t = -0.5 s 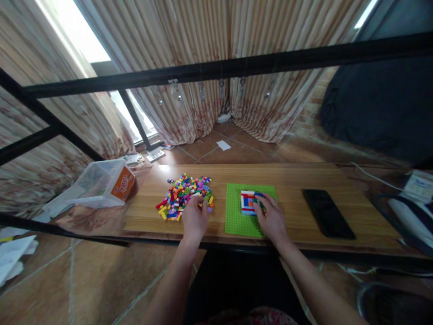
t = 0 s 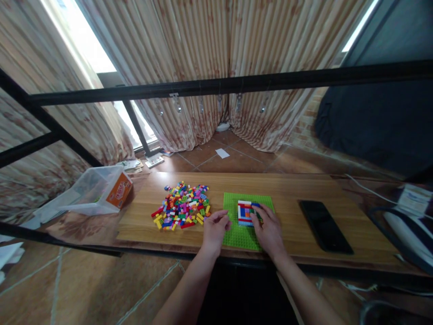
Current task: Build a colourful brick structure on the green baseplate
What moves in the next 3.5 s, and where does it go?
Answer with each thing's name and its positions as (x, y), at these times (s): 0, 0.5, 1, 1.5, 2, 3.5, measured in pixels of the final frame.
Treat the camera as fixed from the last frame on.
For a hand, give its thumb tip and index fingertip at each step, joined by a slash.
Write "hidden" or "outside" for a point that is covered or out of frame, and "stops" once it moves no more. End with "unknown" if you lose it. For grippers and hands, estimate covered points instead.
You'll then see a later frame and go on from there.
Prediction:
small white brick: (224, 216) (239, 205) (239, 204) hidden hidden (238, 209)
left hand: (230, 215)/(229, 212) (240, 205)/(241, 202) (238, 205)/(239, 202) (237, 204)/(239, 201) (238, 203)/(238, 199) (210, 232)/(215, 232)
right hand: (253, 215)/(252, 207) (253, 214)/(252, 207) (253, 214)/(251, 206) (253, 214)/(252, 206) (244, 218)/(244, 204) (247, 215)/(252, 202)

